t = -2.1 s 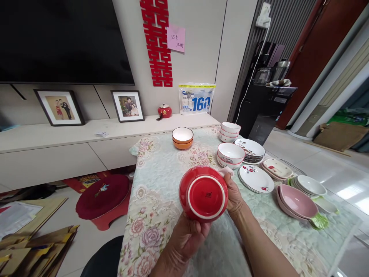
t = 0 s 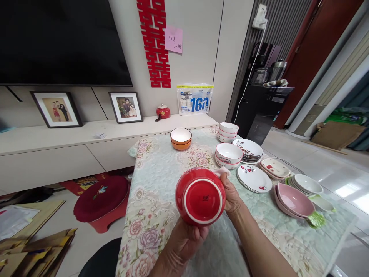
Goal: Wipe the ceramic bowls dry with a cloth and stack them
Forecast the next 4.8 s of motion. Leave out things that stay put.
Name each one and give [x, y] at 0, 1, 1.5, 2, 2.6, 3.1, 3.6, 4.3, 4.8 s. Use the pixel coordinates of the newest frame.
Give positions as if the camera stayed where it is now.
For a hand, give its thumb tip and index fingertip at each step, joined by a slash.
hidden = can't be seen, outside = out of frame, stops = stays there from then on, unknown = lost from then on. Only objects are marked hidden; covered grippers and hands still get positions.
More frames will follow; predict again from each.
left hand: [195, 230]/[195, 198] [193, 230]/[196, 198] [194, 231]/[196, 198] [191, 216]/[196, 196] [193, 218]/[198, 198] [193, 214]/[198, 201] [193, 223]/[195, 200] [194, 223]/[196, 200] unknown

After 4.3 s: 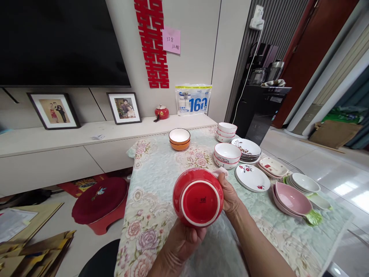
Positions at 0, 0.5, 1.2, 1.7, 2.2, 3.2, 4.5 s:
red ceramic bowl: [198, 197] [198, 197] [203, 181] [188, 181] [190, 184] [186, 181] [187, 180]
pale pink cloth: [221, 172] [221, 172] [228, 169] [193, 193] [191, 195] [187, 199] [187, 196]
right hand: [217, 170]/[199, 178] [217, 171]/[200, 178] [218, 170]/[215, 169] [185, 196]/[191, 199] unknown

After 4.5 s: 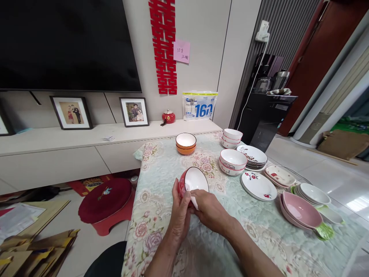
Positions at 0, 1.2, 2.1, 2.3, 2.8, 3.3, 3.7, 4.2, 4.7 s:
red ceramic bowl: [194, 184] [194, 186] [191, 186] [183, 184] [187, 183] [190, 178] [203, 155] hidden hidden
pale pink cloth: [194, 200] [192, 199] [198, 202] [207, 192] [201, 200] [195, 209] [206, 221] [206, 217] [209, 214]
left hand: [187, 188]/[178, 178] [185, 188]/[182, 180] [188, 189]/[178, 179] [181, 187]/[168, 179] [177, 185]/[179, 177] [181, 182]/[181, 179] [194, 186]/[190, 184] [202, 191]/[198, 190] [203, 192]/[200, 191]
right hand: [193, 207]/[188, 205] [198, 208]/[188, 204] [195, 203]/[196, 207] [204, 195]/[209, 200] [193, 202]/[188, 201] [193, 188]/[194, 190] [204, 163]/[203, 162] unknown

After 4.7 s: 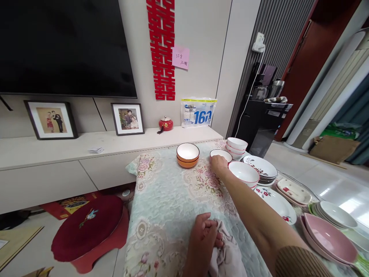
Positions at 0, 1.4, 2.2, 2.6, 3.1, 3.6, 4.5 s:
pale pink cloth: [227, 252] [226, 249] [215, 257] [209, 208] [211, 225] [204, 239] [201, 233]
orange ceramic bowl: [188, 152] [189, 146] [195, 206] [198, 207] [210, 213] [200, 212] [199, 212]
left hand: [218, 222]/[211, 217] [215, 224]/[211, 218] [195, 215]/[182, 198] [198, 211]/[186, 197] [216, 225]/[197, 200] [195, 218]/[184, 201] [196, 218]/[184, 200]

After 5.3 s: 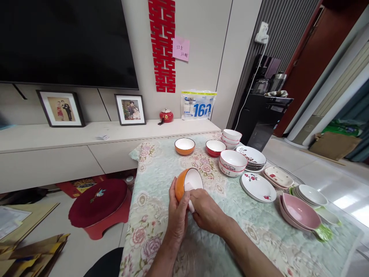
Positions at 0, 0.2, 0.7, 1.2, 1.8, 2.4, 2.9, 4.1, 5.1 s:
right hand: [195, 210]/[186, 207] [196, 206]/[189, 204] [196, 211]/[188, 209] [188, 206]/[191, 205] [188, 204]/[193, 205] [192, 207]/[191, 209] [195, 210]/[185, 207] [187, 209]/[190, 206] [199, 206]/[188, 203]

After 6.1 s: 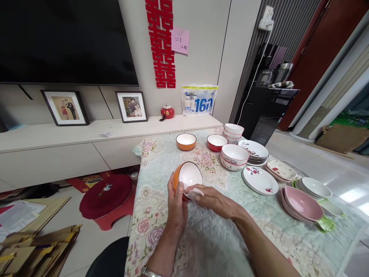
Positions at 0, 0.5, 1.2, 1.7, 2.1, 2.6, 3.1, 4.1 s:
pale pink cloth: [194, 193] [198, 197] [200, 198] [197, 193] [203, 183] [210, 176] [192, 186] [224, 172]
orange ceramic bowl: [187, 180] [205, 190] [204, 191] [195, 184] [190, 184] [198, 188] [183, 179] [204, 190]
left hand: [180, 182]/[176, 172] [190, 185]/[195, 175] [194, 186]/[196, 175] [191, 187]/[183, 173] [185, 184]/[179, 173] [191, 185]/[191, 173] [178, 180]/[173, 173] [185, 183]/[191, 183]
right hand: [194, 200]/[183, 200] [197, 192]/[190, 195] [199, 189]/[192, 188] [193, 199]/[193, 202] [204, 185]/[199, 180] [210, 176]/[206, 172] [194, 192]/[188, 186] [216, 171]/[216, 170]

